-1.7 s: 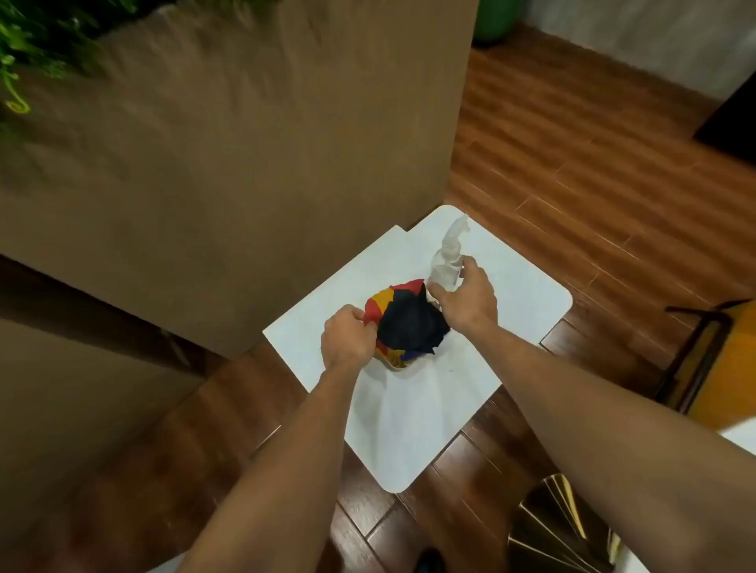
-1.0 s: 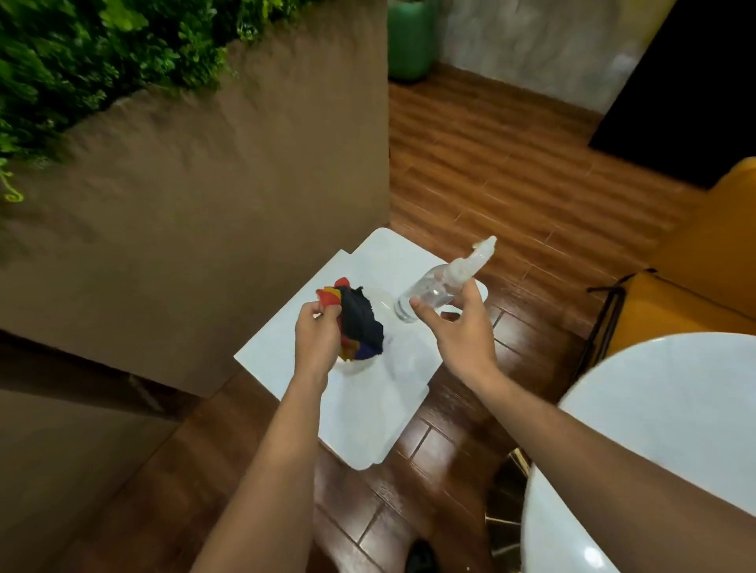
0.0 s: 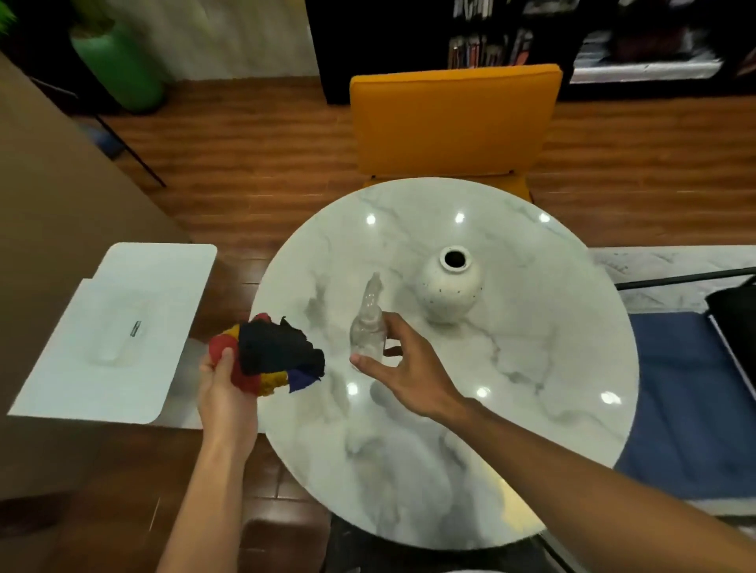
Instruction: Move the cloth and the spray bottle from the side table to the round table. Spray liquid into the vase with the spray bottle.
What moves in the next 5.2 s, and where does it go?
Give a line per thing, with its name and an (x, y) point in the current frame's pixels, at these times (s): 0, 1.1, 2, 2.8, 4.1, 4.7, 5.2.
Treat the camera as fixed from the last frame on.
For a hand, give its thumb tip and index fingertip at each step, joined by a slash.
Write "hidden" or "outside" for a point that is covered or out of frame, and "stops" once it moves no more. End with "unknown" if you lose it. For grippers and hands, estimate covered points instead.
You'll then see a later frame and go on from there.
multicolored patchwork cloth: (268, 356) (383, 414) (364, 399) stops
clear spray bottle: (369, 327) (458, 366) (461, 481) (447, 411) (445, 402) (451, 398) (445, 395)
left hand: (228, 353)/(234, 340) (369, 397)/(356, 387) (479, 470)/(468, 414) (451, 375)/(453, 341) (441, 359)/(453, 348) (450, 356)/(458, 337) (443, 354)/(454, 349)
right hand: (355, 356)/(368, 322) (449, 384)/(450, 345) (449, 469)/(442, 438) (500, 274)/(485, 264) (473, 271)/(465, 262) (461, 269)/(456, 271) (458, 269)/(455, 270)

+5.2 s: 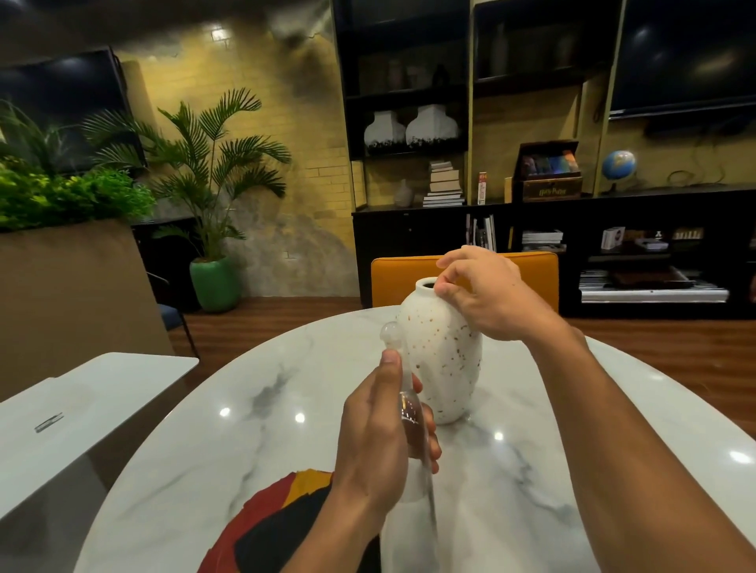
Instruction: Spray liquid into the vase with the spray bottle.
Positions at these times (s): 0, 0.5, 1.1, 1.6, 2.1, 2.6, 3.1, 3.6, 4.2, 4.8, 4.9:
left hand: (398, 353)/(429, 385) (403, 351)/(431, 381) (400, 355)/(427, 360) (406, 352)/(434, 374) (402, 352)/(427, 357) (416, 355)/(438, 366) (414, 354)/(432, 356) (414, 357)/(435, 376) (419, 356)/(443, 366) (412, 354)/(434, 367) (412, 355)/(434, 378)

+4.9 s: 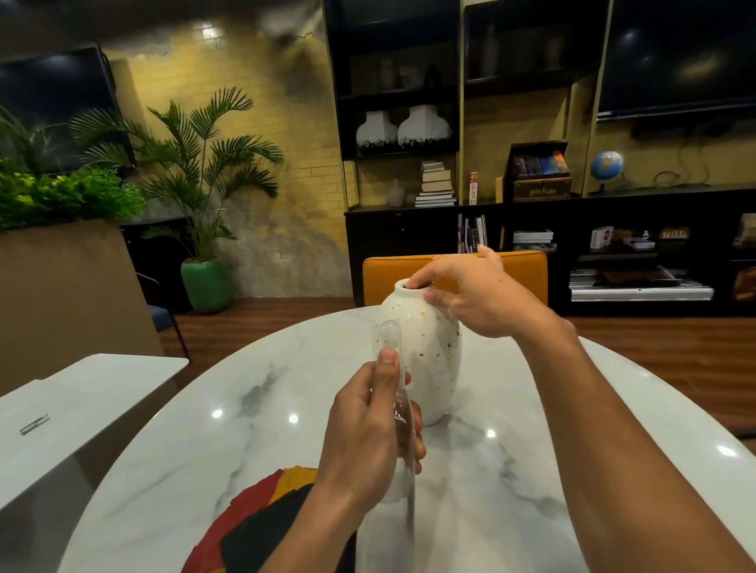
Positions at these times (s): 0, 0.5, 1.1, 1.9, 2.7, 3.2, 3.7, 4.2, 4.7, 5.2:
clear spray bottle: (396, 461) (395, 462) (397, 461) (400, 466) (401, 464) (401, 462) (395, 460) (398, 461) (395, 458) (358, 451)
left hand: (394, 350)/(417, 374) (392, 348)/(417, 364) (396, 350)/(417, 359) (409, 349)/(426, 375) (406, 349)/(422, 360) (400, 348)/(418, 352) (392, 348)/(411, 360) (397, 352)/(411, 349) (394, 349)/(410, 344) (317, 354)/(340, 330)
right hand: (427, 284)/(409, 277) (407, 282)/(397, 270) (416, 290)/(410, 293) (411, 291)/(405, 290) (390, 284)/(397, 291) (405, 292)/(403, 295) (406, 292)/(400, 291) (386, 290)/(398, 297) (409, 251)/(413, 251) (374, 342)/(388, 340)

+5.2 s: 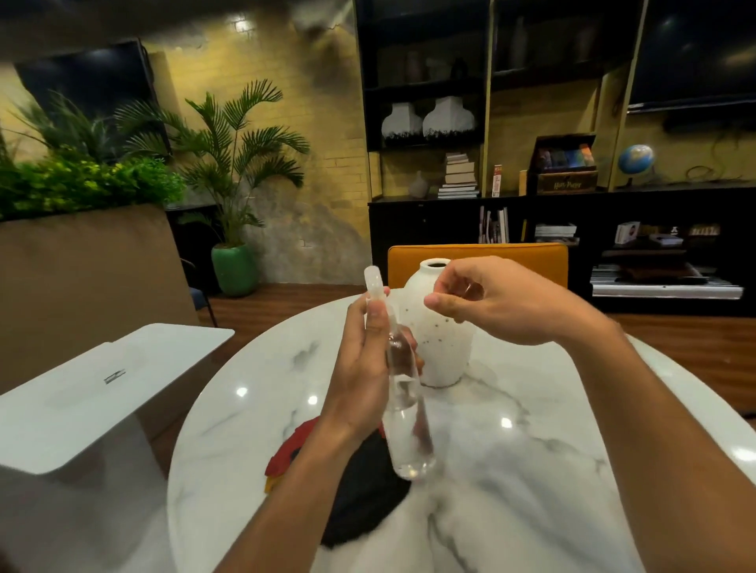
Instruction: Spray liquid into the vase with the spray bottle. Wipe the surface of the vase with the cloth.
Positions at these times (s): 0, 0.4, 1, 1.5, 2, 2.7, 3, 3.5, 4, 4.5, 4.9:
multicolored patchwork cloth: (348, 482) (348, 482) (333, 480) (328, 485) (357, 445) (385, 265) (414, 234) (447, 262) (432, 259) (425, 290) (426, 299)
clear spray bottle: (402, 390) (265, 363) (244, 370) (241, 361) stops
left hand: (380, 305)/(394, 290) (244, 293)/(242, 278) (229, 312)/(212, 298) (251, 398)/(249, 386) (369, 455)/(357, 401) (399, 270)/(373, 267) (418, 246)/(416, 214) (455, 271)/(458, 247) (435, 260)/(435, 244) (429, 310)/(427, 277) (428, 325)/(427, 290)
right hand: (422, 298)/(431, 300) (359, 417)/(370, 408) (326, 473)/(341, 421) (328, 494)/(335, 443) (352, 420)/(348, 412) (454, 266)/(460, 243) (432, 313)/(448, 265) (431, 324)/(445, 267) stops

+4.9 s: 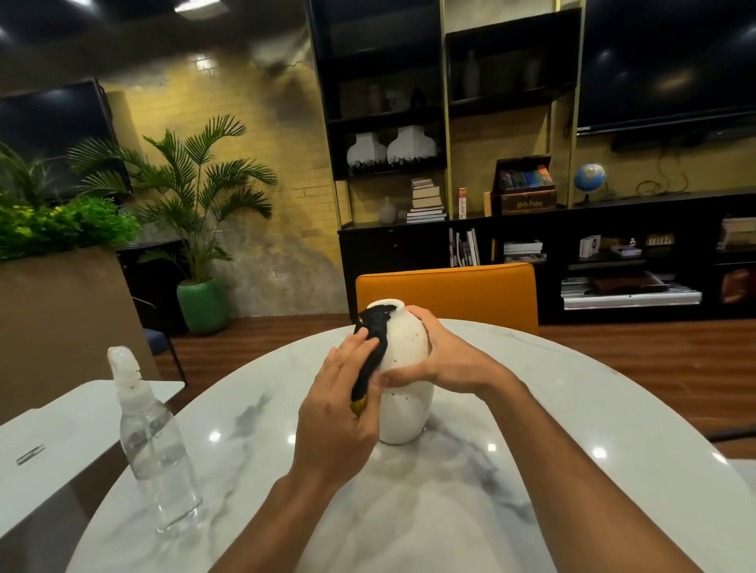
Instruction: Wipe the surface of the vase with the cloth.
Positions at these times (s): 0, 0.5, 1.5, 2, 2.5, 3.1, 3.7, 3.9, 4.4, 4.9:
multicolored patchwork cloth: (370, 351) (393, 351) (407, 331) (410, 365) (397, 395) (399, 404) (412, 433) (412, 426) (411, 439) (402, 445)
left hand: (376, 379)/(373, 338) (391, 389)/(398, 349) (409, 372)/(415, 337) (400, 414)/(420, 380) (378, 433)/(394, 406) (385, 443)/(400, 413) (405, 460)/(423, 441) (405, 440)/(423, 415) (406, 440)/(421, 421) (401, 435)/(399, 422)
right hand: (383, 377)/(395, 312) (396, 398)/(404, 323) (398, 401)/(413, 340) (414, 400)/(409, 343) (437, 265)/(404, 286) (416, 275)/(378, 307) (415, 275)/(378, 307) stops

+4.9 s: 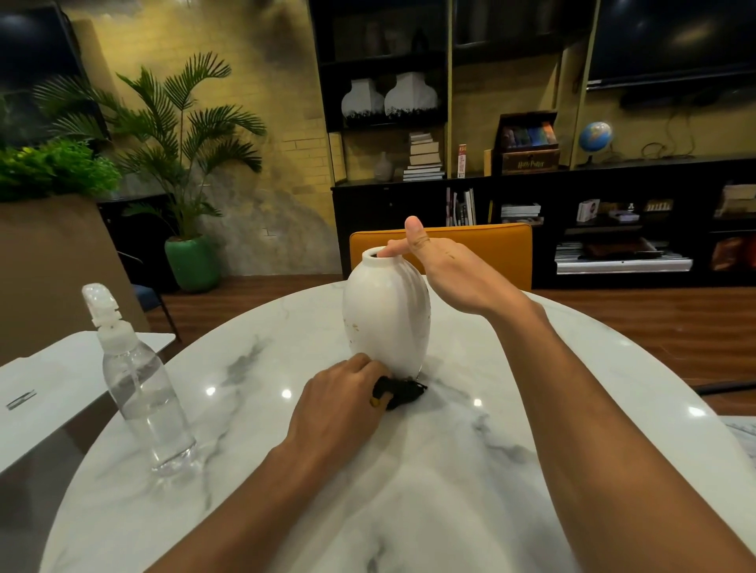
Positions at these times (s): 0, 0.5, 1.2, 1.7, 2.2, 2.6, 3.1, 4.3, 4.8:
multicolored patchwork cloth: (396, 391) (360, 339) (358, 344) (361, 328) (405, 363) (379, 399) (320, 364) (359, 400) (367, 388)
left hand: (394, 382)/(393, 370) (355, 334)/(329, 323) (350, 335)/(328, 335) (353, 314)/(329, 316) (407, 357)/(370, 359) (381, 376)/(350, 384) (317, 332)/(315, 334) (370, 389)/(372, 369) (385, 366)/(357, 359)
right hand: (409, 219)/(377, 251) (386, 254)/(378, 249) (402, 229)/(379, 253) (416, 215)/(377, 252) (421, 212)/(378, 248) (394, 258)/(383, 248) (386, 256)/(384, 259) (399, 242)/(395, 242) (408, 258)/(393, 246)

